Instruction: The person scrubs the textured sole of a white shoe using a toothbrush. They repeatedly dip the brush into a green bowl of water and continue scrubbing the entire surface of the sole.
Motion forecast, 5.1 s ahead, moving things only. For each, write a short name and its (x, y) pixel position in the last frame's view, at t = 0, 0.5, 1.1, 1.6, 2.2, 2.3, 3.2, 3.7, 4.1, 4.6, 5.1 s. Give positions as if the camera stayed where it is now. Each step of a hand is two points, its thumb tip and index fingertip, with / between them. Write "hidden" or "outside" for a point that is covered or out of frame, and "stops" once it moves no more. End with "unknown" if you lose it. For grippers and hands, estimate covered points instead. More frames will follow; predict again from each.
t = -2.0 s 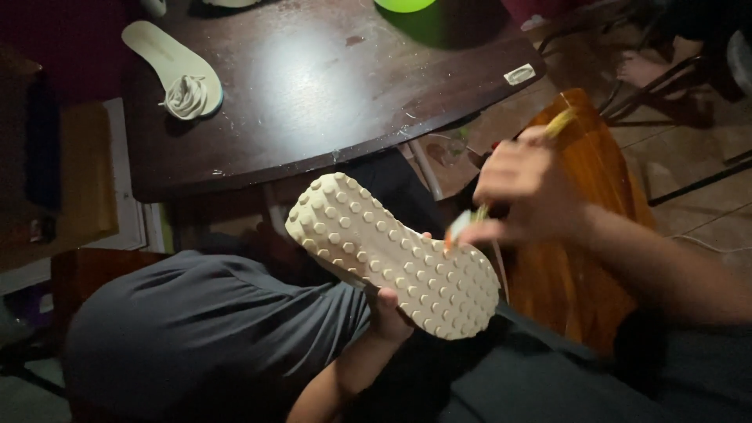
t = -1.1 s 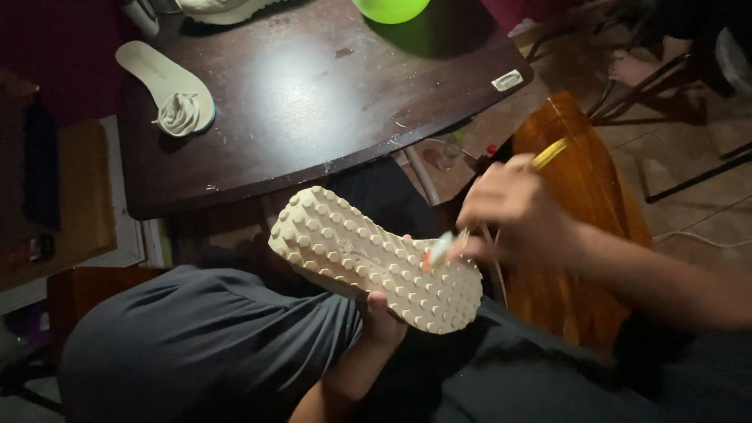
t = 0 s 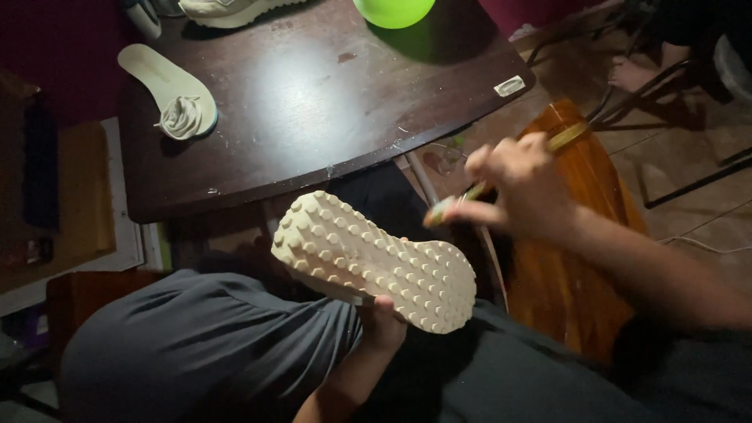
white sneaker with studded sole: (375, 263) (380, 260) (376, 260) (376, 256) (373, 260) (374, 259) (358, 253) (368, 251) (368, 252) (367, 253) (357, 262)
yellow toothbrush: (506, 174) (509, 170) (473, 247) (471, 263) (494, 199) (522, 167) (502, 170) (524, 165) (484, 205) (493, 181) (495, 192)
left hand: (377, 283)/(357, 244) (365, 294)/(353, 248) (358, 286)/(378, 247) (363, 281)/(370, 241) (359, 290)/(359, 239) (354, 289)/(362, 239) (352, 281)/(349, 246) (353, 278)/(348, 243) (357, 279)/(343, 243) (351, 286)/(347, 246) (334, 287)/(352, 238)
right hand: (446, 226)/(472, 191) (452, 216)/(483, 184) (441, 302)/(463, 256) (426, 327)/(449, 286) (450, 242)/(475, 213) (460, 215)/(493, 187) (448, 220)/(472, 191) (458, 211)/(486, 186) (441, 248)/(463, 219) (450, 223)/(471, 192) (448, 238)/(463, 207)

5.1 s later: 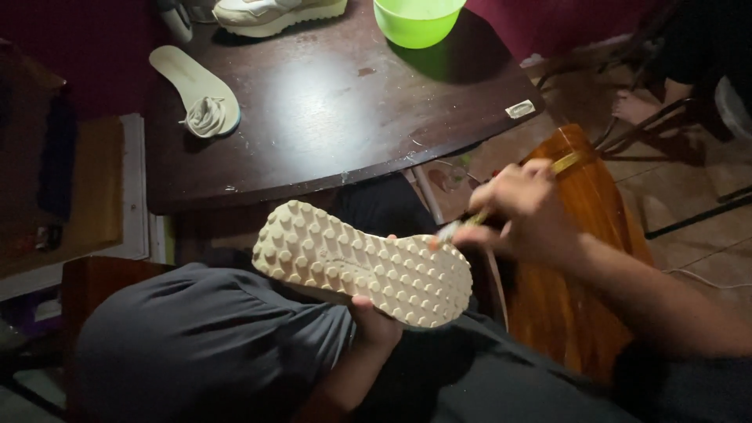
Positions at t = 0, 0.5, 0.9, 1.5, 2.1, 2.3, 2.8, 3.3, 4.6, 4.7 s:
white sneaker with studded sole: (363, 264) (357, 258) (356, 260) (353, 263) (348, 249) (336, 256) (341, 259) hidden hidden hidden
yellow toothbrush: (504, 201) (477, 247) (492, 238) (469, 244) (482, 249) (481, 241) (501, 194) (501, 198) (509, 201) (523, 195)
left hand: (341, 287)/(360, 241) (332, 286)/(356, 241) (333, 282)/(360, 238) (333, 279)/(342, 242) (318, 283)/(329, 254) stops
right hand: (456, 243)/(473, 214) (440, 298)/(446, 258) (453, 299)/(461, 246) (441, 290)/(444, 242) (447, 299)/(454, 257) (446, 289)/(462, 254) (454, 244)/(483, 214) (452, 247)/(481, 222) (464, 242)/(486, 211) (474, 235)/(497, 202)

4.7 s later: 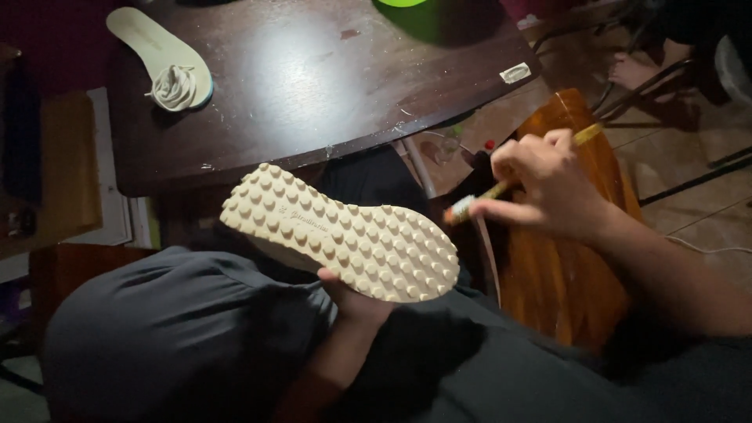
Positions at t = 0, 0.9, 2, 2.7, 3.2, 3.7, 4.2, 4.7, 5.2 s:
white sneaker with studded sole: hidden (344, 236) (407, 256) (417, 258) (409, 256) (415, 258) (415, 255) (419, 255) (426, 254)
yellow toothbrush: (524, 173) (498, 203) (486, 268) (489, 230) (486, 253) (486, 223) (474, 278) (485, 235) (493, 211)
right hand: (472, 216)/(497, 181) (473, 257)/(484, 219) (477, 338)/(486, 296) (468, 293)/(483, 268) (469, 318)/(478, 282) (466, 301)/(480, 269) (464, 344)/(468, 302) (457, 309)/(471, 272) (455, 293)/(469, 255)

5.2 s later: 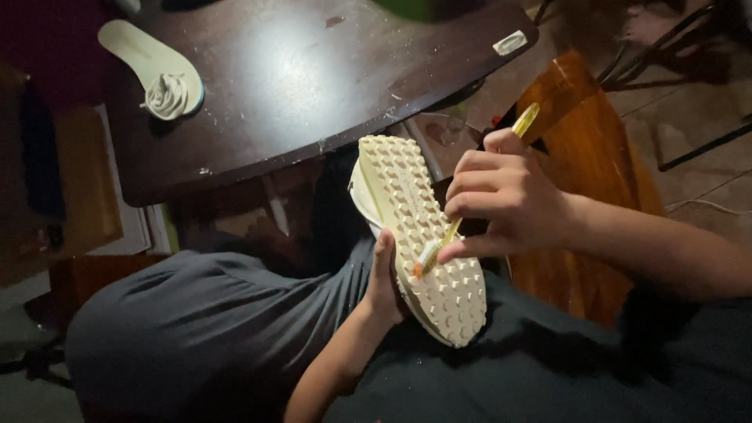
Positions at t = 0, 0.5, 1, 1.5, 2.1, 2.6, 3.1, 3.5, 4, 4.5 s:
white sneaker with studded sole: (418, 239) (390, 228) (336, 231) (348, 240) (360, 241) (385, 240) (379, 234) stops
yellow toothbrush: (477, 190) (494, 173) (478, 204) (491, 174) (500, 148) (490, 178) (483, 197) (480, 162) (458, 223) (471, 182)
left hand: (385, 234)/(430, 202) (347, 239)/(397, 201) (335, 267)/(370, 196) (342, 294)/(349, 201) (364, 301)/(392, 199) (374, 286)/(418, 204) (352, 271)/(388, 212) (347, 264)/(381, 210) (373, 256)/(399, 205) (347, 256)/(377, 205)
right hand: (441, 278)/(457, 237) (450, 235)/(475, 204) (448, 266)/(453, 235) (451, 231)/(465, 203) (462, 215)/(477, 186) (457, 236)/(478, 206) (455, 238)/(474, 217) (440, 217)/(461, 199) (434, 278)/(448, 250) (436, 220)/(448, 207)

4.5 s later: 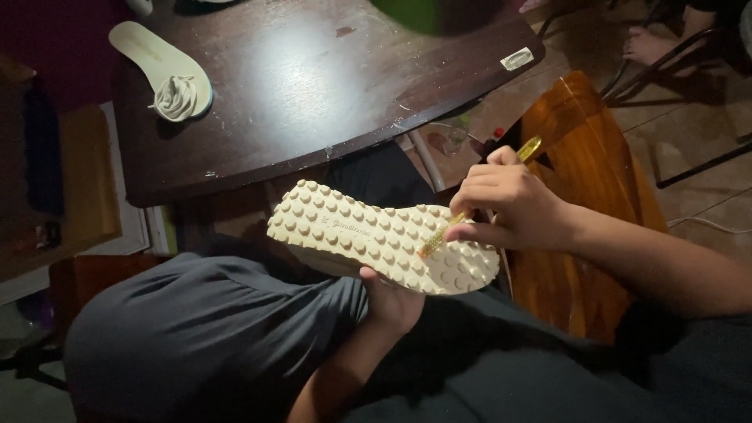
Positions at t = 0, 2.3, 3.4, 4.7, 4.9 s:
white sneaker with studded sole: (383, 240) (377, 245) (381, 244) (386, 175) (375, 170)
yellow toothbrush: (481, 197) hidden (467, 215) (445, 166) (438, 175)
left hand: (353, 265)/(383, 215) (340, 268)/(369, 222) (342, 248)/(379, 210) (345, 182)/(383, 152) (342, 184)/(375, 160)

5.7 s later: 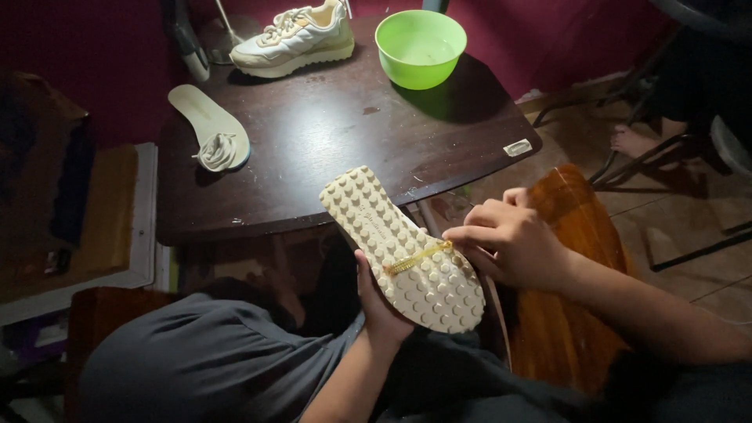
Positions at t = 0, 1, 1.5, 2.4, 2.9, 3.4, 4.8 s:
white sneaker with studded sole: (402, 251) (400, 255) (402, 257) (399, 257) (401, 256) (410, 259) (435, 271)
yellow toothbrush: (454, 242) (452, 239) (466, 255) (473, 218) (464, 210) (458, 211) (459, 214)
left hand: (354, 245)/(396, 222) (344, 256)/(390, 224) (358, 262)/(406, 233) (356, 261)/(396, 231) (353, 259)/(405, 232) (361, 256)/(418, 234) (389, 254)/(444, 244)
right hand: (462, 239)/(458, 234) (464, 228)/(455, 227) (461, 275)/(471, 244) (480, 221)/(465, 213) (465, 216)/(455, 215) (458, 219)/(448, 216) (464, 226)/(452, 221)

